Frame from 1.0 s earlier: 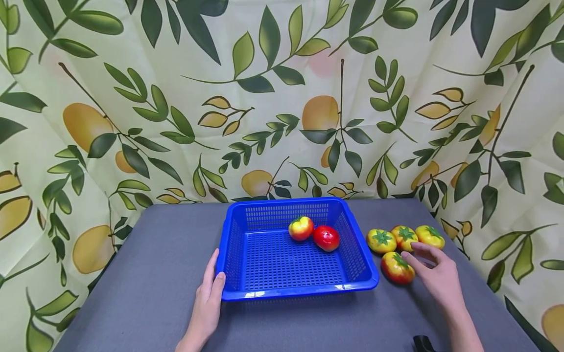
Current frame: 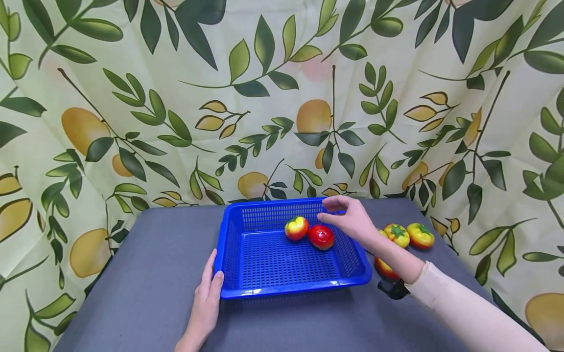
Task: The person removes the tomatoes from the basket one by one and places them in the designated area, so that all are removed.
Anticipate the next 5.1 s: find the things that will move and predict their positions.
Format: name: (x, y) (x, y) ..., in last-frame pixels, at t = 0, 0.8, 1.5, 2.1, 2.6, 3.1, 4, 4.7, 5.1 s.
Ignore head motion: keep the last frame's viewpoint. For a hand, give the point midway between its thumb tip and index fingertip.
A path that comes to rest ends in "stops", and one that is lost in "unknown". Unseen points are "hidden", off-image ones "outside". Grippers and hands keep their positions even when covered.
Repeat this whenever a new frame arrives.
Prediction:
right hand: (324, 210) (299, 206) (301, 218) (296, 232) (295, 231) (293, 225) stops

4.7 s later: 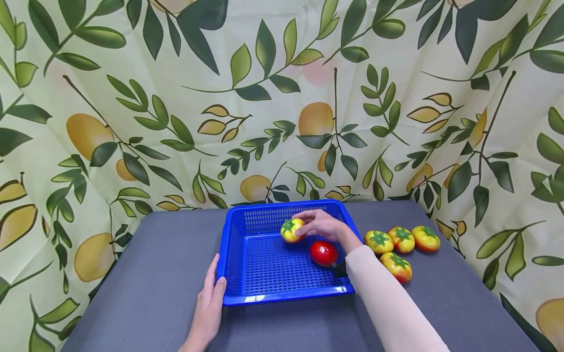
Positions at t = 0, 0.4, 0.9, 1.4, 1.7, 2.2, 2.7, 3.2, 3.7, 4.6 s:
yellow and red tomato: (293, 231) (293, 231) (285, 222) (282, 214) (287, 212) (303, 215) (317, 229) (344, 244) (381, 254) (422, 245)
right hand: (296, 227) (295, 227) (289, 219) (286, 211) (292, 208) (309, 212) (327, 225) (356, 242) (393, 253) (433, 243)

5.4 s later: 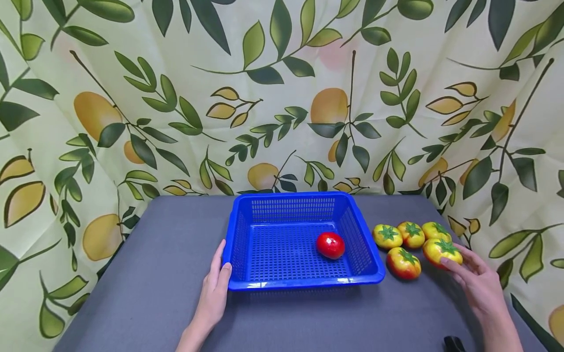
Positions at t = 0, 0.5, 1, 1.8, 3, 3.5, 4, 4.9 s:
yellow and red tomato: (442, 254) (438, 259) (432, 260) (431, 263) stops
right hand: (453, 253) (448, 255) (446, 260) (447, 258) (458, 249) (371, 241) (330, 234) (333, 243)

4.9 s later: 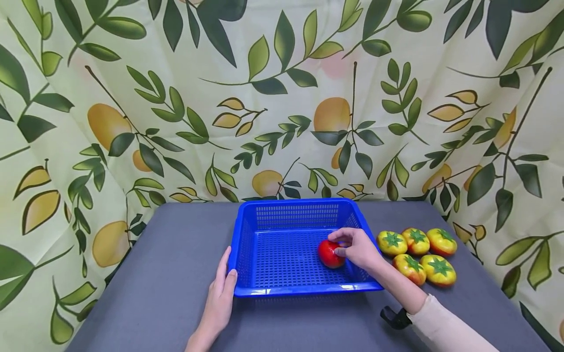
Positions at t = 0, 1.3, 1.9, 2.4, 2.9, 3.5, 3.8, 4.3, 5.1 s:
red tomato with yellow top: (332, 253) (321, 273) (317, 272) (318, 272) (317, 272) (319, 272) (322, 262) (332, 250) (354, 241)
right hand: (337, 249) (321, 268) (322, 265) (319, 267) (318, 271) (318, 269) (322, 260) (331, 251) (354, 240)

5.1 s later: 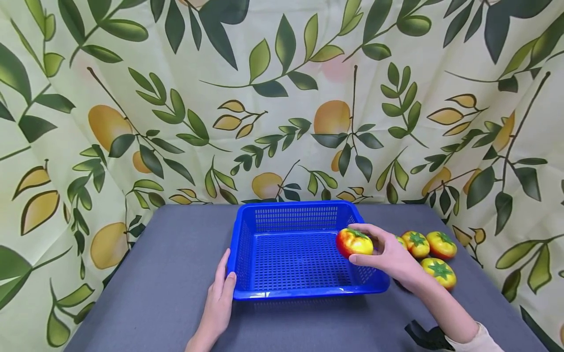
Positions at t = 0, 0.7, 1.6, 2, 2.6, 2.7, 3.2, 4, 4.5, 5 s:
red tomato with yellow top: (354, 243) (400, 255) (461, 251) (469, 253) (473, 262) (473, 263) (471, 267) (467, 272) stops
right hand: (354, 242) (400, 251) (461, 247) (468, 250) (474, 259) (474, 261) (472, 264) stops

